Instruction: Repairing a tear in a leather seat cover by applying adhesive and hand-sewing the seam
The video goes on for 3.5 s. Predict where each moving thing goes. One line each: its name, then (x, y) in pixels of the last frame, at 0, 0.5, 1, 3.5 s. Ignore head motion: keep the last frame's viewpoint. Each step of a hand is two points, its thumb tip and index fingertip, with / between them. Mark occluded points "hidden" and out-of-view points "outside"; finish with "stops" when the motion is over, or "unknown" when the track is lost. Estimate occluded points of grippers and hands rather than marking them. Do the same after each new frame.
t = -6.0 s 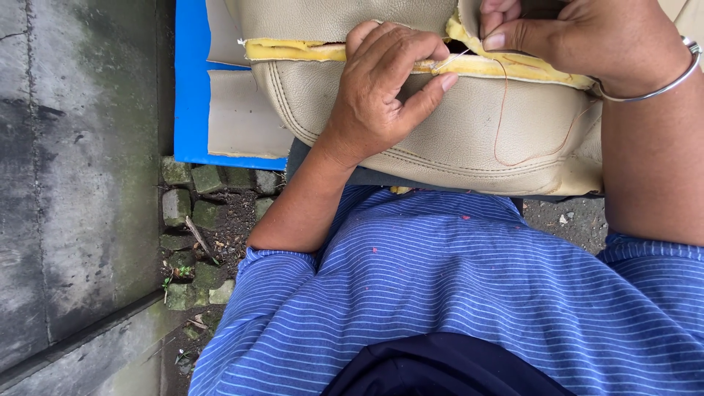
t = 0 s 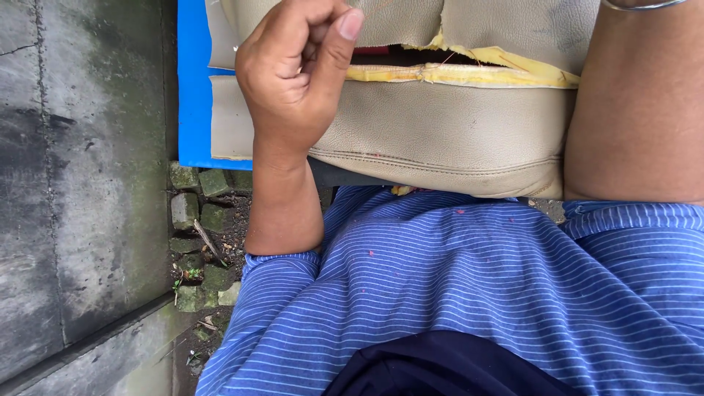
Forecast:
beige leather seat cover: (462, 99) (462, 99) (427, 104) (414, 107)
sewing needle with brown thread: hidden hidden (438, 35) (457, 62)
left hand: (350, 15)/(347, 29) (365, 26)/(361, 28) (367, 22)/(365, 20) (346, 49)/(348, 58)

